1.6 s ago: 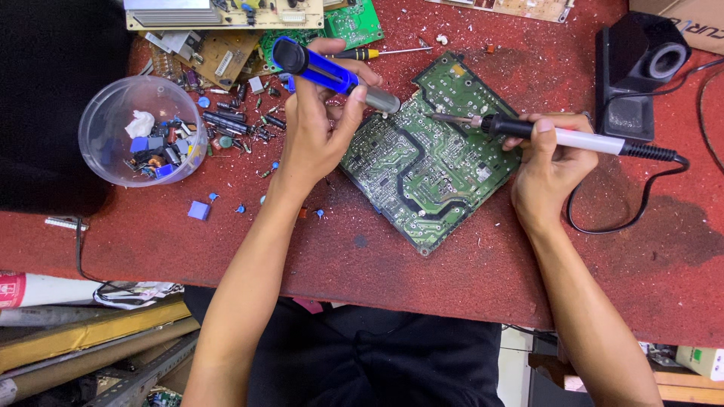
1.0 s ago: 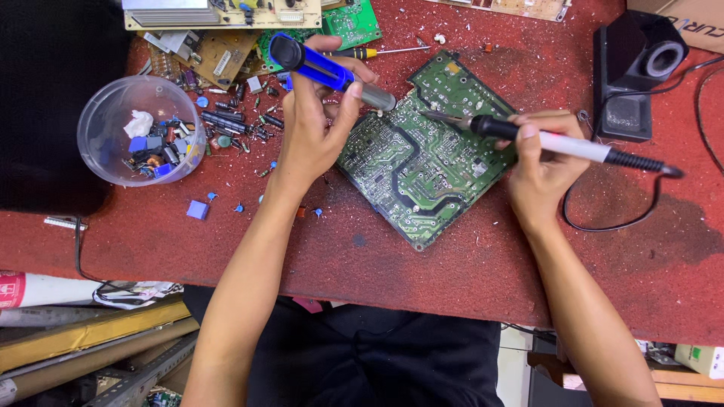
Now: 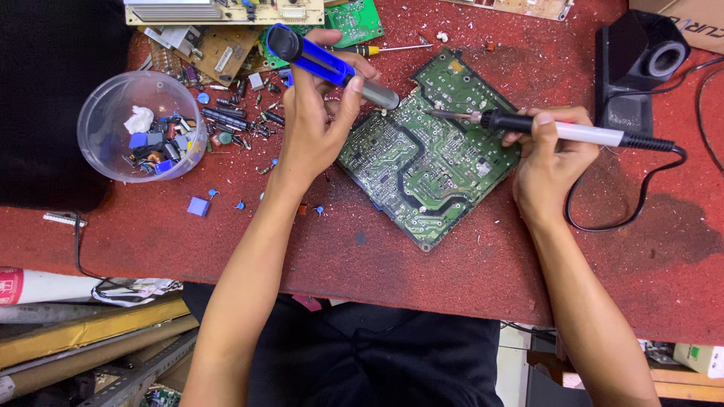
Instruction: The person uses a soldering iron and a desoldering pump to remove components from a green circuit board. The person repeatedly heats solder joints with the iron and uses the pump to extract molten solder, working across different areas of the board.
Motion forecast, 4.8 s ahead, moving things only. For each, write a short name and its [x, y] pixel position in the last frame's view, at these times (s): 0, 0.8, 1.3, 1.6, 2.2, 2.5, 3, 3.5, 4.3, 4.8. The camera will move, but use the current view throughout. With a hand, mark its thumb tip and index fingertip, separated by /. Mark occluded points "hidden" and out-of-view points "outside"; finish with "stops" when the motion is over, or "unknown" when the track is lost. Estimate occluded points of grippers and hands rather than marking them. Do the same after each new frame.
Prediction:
white and black soldering iron: [551, 129] [555, 130] [549, 131] [559, 124] [592, 109] [635, 111] [711, 106] [704, 110] [698, 110] [702, 105]
blue desoldering pump: [333, 69] [332, 69] [333, 70] [331, 68] [305, 70] [365, 48] [403, 48] [332, 40] [327, 269] [491, 192]
large green circuit board with a broken edge: [431, 151] [431, 151] [431, 151] [431, 151] [431, 151] [431, 151] [432, 155] [406, 152] [406, 168] [449, 115]
left hand: [358, 79]/[340, 41] [356, 77]/[338, 40] [358, 77]/[340, 40] [356, 75]/[335, 38] [326, 82]/[316, 60] [391, 53]/[387, 40] [458, 69]/[448, 48] [394, 60]/[355, 36] [365, 269]/[371, 243] [537, 199]/[520, 175]
right hand: [544, 113]/[542, 122] [547, 112]/[546, 122] [542, 115]/[539, 122] [555, 111]/[555, 116] [591, 102]/[598, 84] [637, 99]/[641, 87] outside [723, 99]/[719, 82] [714, 107]/[717, 87] [721, 105]/[716, 89]

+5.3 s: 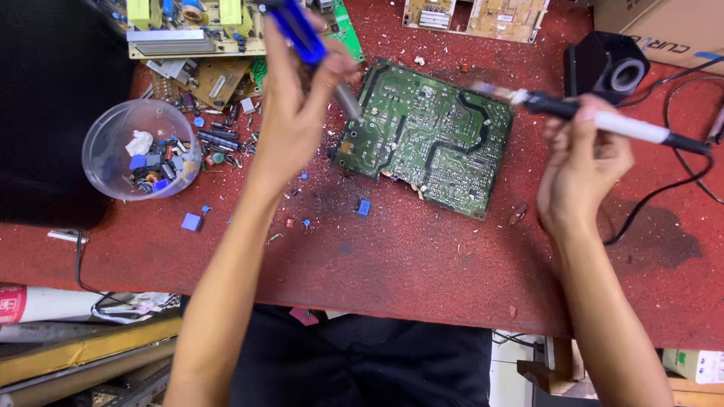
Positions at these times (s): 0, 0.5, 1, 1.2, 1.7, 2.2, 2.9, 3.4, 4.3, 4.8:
white and black soldering iron: [588, 116] [526, 151] [528, 153] [527, 153] [526, 154] [528, 154] [526, 154] [533, 158] [522, 158] [522, 158]
blue desoldering pump: [313, 54] [323, 86] [329, 92] [329, 91] [328, 94] stops
left hand: [335, 53]/[317, 17] [326, 85]/[327, 64] [336, 98]/[337, 80] [336, 98]/[337, 80] [336, 99]/[337, 80] [337, 101]/[337, 79] [335, 100]/[335, 81] stops
right hand: [586, 111]/[588, 103] [517, 140]/[514, 141] [525, 144]/[524, 147] [524, 144]/[523, 146] [524, 144]/[520, 149] [527, 144]/[524, 148] [523, 143]/[520, 149] [530, 150]/[530, 153] [516, 150]/[513, 150] [517, 150]/[515, 150]

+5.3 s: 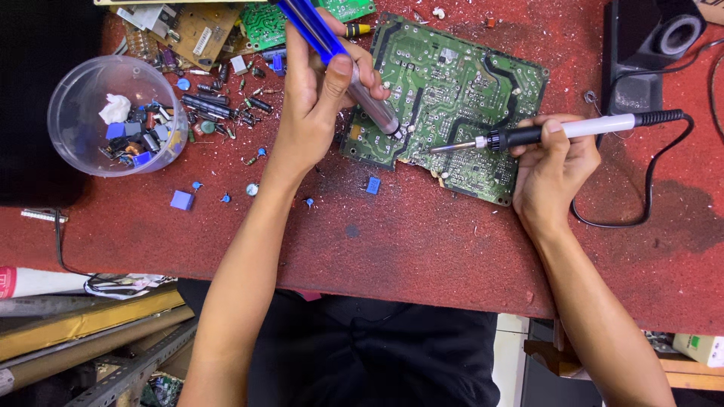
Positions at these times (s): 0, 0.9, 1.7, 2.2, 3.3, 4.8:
blue desoldering pump: [335, 57] [330, 53] [243, 70] [240, 65] [325, 69] [327, 71]
left hand: [346, 58]/[342, 32] [344, 57]/[340, 30] [150, 27]/[236, 52] [186, 33]/[209, 26] [326, 65]/[328, 41] [331, 66]/[329, 41]

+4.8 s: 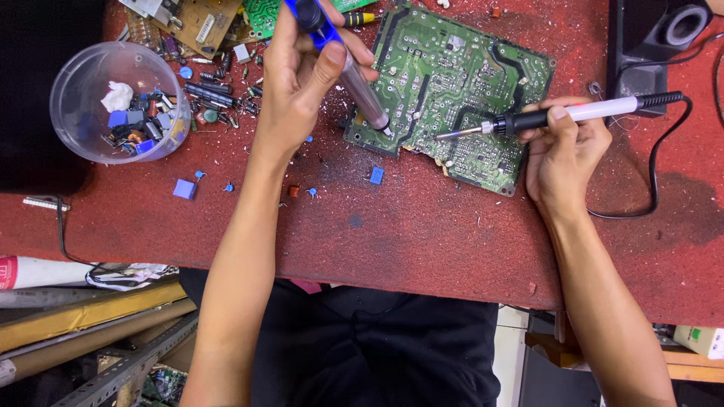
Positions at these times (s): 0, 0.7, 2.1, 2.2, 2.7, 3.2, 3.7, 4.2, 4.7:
blue desoldering pump: [335, 53] [333, 50] [355, 60] stops
left hand: [340, 47]/[337, 23] [337, 47]/[339, 21] [366, 66]/[364, 37] [365, 64]/[363, 37] [364, 63]/[362, 36] [365, 65]/[361, 38] stops

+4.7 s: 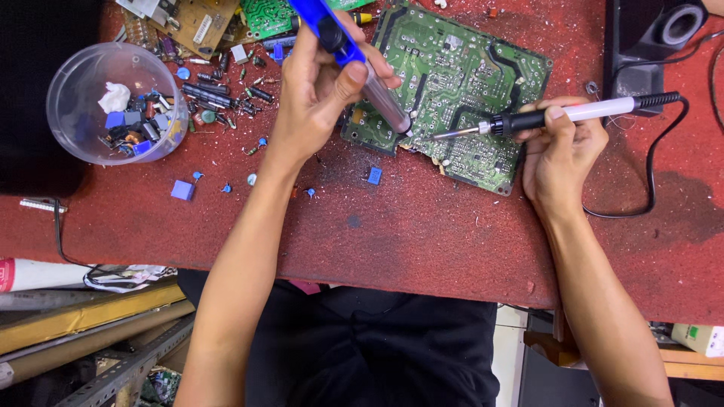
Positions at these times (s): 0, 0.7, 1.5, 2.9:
blue desoldering pump: [352, 61] [380, 90] [339, 59] [339, 60]
left hand: [364, 68]/[359, 38] [414, 120]/[411, 89] [370, 77]/[360, 47] [372, 80]/[361, 50]

